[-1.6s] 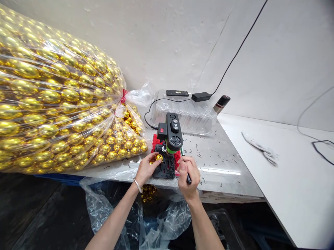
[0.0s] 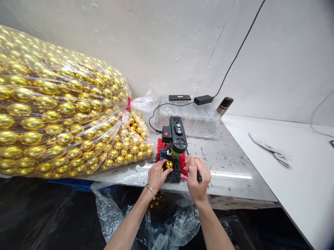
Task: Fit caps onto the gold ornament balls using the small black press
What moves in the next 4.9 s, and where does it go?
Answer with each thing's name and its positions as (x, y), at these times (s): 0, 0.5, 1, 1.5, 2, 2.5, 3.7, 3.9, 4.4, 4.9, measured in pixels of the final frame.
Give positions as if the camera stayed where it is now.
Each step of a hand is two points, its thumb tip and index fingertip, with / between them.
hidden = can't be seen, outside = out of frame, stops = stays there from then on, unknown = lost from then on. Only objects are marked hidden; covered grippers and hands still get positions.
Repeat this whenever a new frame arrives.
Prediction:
black press lever handle: (199, 177) (195, 180) (194, 181) (194, 182) (192, 184) (188, 186) (195, 180) stops
gold ornament ball: hidden (161, 209) (164, 164) (170, 164) (171, 165) (171, 165) hidden hidden hidden hidden
left hand: (171, 169)/(169, 162) (163, 198)/(166, 197) (169, 164)/(166, 159) (172, 166)/(171, 159) (174, 167)/(171, 160) (173, 168)/(171, 161) (142, 139)/(145, 136) (142, 139)/(141, 142) (150, 139)/(148, 133) (154, 142)/(153, 139)
right hand: (191, 163)/(186, 172) (189, 166)/(184, 174) (188, 167)/(184, 176) (187, 169)/(183, 176) (186, 171)/(182, 176) (185, 175)/(180, 178) (189, 165)/(184, 174) (189, 165)/(184, 174) stops

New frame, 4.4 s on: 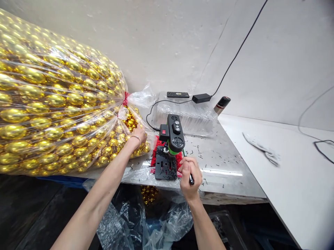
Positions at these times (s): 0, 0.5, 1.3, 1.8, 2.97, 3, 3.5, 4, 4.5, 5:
gold ornament ball: hidden hidden (163, 160) (167, 163) (160, 183) (161, 185) hidden hidden hidden hidden
gold ornament ball: hidden hidden hidden hidden (150, 181) (151, 180) (160, 164) (162, 160) (167, 163) (168, 163)
left hand: (147, 136)/(145, 130) (151, 139)/(150, 137) (166, 162)/(164, 155) (169, 166)/(168, 158) (163, 179)/(161, 174) (162, 177)/(160, 173) (160, 159)/(163, 163) (166, 161)/(162, 156) (168, 166)/(167, 158) (169, 166)/(167, 159)
right hand: (186, 165)/(180, 173) (186, 166)/(180, 174) (185, 166)/(180, 174) (185, 167)/(180, 174) (189, 162)/(182, 171) (188, 163)/(182, 171) (187, 164)/(182, 173) (189, 161)/(184, 170) (189, 162)/(184, 170) (182, 173)/(177, 176)

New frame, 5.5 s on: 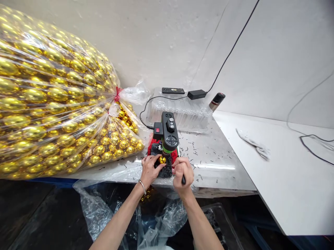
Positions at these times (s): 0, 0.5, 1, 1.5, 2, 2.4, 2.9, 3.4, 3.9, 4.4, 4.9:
gold ornament ball: (162, 160) (153, 209) hidden hidden hidden hidden hidden hidden hidden hidden hidden
gold ornament ball: hidden hidden hidden hidden (147, 151) (154, 156) (154, 159) (153, 160) (160, 160) (163, 160) (163, 160)
gold ornament ball: hidden hidden hidden hidden (140, 161) (146, 167) (146, 171) (144, 172) hidden hidden hidden
left hand: (164, 162)/(162, 155) (156, 180)/(157, 168) (137, 132)/(136, 127) (139, 126)/(136, 123) (147, 149)/(149, 144) (155, 155)/(155, 154) (156, 161)/(155, 155) (150, 159)/(152, 159) (161, 161)/(160, 156) stops

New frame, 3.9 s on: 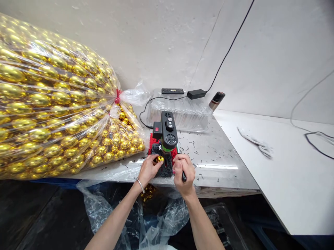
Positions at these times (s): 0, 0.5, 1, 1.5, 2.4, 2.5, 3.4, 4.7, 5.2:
black press lever handle: (184, 176) (183, 178) (178, 179) (182, 178) (186, 174) (185, 174) (185, 175) (179, 179) (189, 169)
gold ornament ball: hidden hidden hidden hidden (150, 182) (151, 173) (159, 160) (163, 159) (158, 167)
left hand: (162, 161)/(160, 156) (164, 162)/(162, 156) (164, 162)/(162, 156) (164, 161)/(163, 156) (156, 185)/(156, 174) (158, 176)/(156, 167) (161, 162)/(160, 155) (165, 163)/(163, 156) (162, 172)/(159, 162)
right hand: (178, 163)/(174, 172) (177, 165)/(173, 172) (175, 169)/(171, 172) (178, 164)/(173, 171) (180, 160)/(175, 169) (179, 160)/(175, 169) (178, 162)/(174, 170) (176, 170)/(171, 173) (182, 154)/(177, 165)

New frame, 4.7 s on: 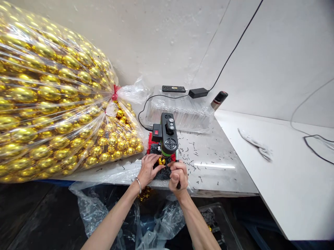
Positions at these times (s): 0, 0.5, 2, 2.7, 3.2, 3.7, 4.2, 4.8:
black press lever handle: (178, 185) (192, 177) (185, 183) (185, 183) (184, 184) (180, 185) (180, 186) (186, 181)
gold ornament ball: (162, 160) (157, 169) hidden hidden hidden hidden hidden hidden
gold ornament ball: hidden hidden (136, 130) (156, 162) (160, 161) (161, 161) (162, 161) (155, 204)
gold ornament ball: hidden hidden (128, 139) (150, 172) hidden hidden hidden (141, 212)
left hand: (163, 165)/(162, 157) (161, 175)/(158, 164) (135, 127)/(138, 128) (160, 162)/(158, 159) (162, 163)/(161, 158) (163, 164)/(161, 160) (163, 164)/(161, 159) (149, 192)/(152, 198)
right hand: (176, 175)/(170, 177) (183, 160)/(178, 171) (180, 167)/(173, 175) (179, 168)/(174, 177) (177, 169)/(173, 177) (176, 174)/(171, 177) (178, 172)/(172, 177) (180, 166)/(175, 175)

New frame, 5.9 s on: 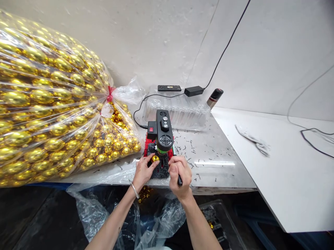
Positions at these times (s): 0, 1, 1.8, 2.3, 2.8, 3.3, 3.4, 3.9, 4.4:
black press lever handle: (180, 181) (172, 182) (181, 179) (180, 178) (179, 180) (180, 179) (179, 180) (179, 181) (177, 182)
gold ornament ball: hidden hidden hidden hidden hidden (148, 163) (149, 163) (155, 159) (159, 160)
left hand: (157, 160)/(155, 154) (161, 162)/(159, 157) (135, 160)/(140, 151) (133, 125)/(131, 120) unknown
right hand: (173, 166)/(168, 173) (169, 173)/(164, 175) (174, 163)/(170, 170) (174, 164)/(168, 171) (173, 164)/(168, 173) (173, 164)/(169, 174) (173, 165)/(168, 174) (173, 166)/(168, 174) (172, 169)/(167, 174)

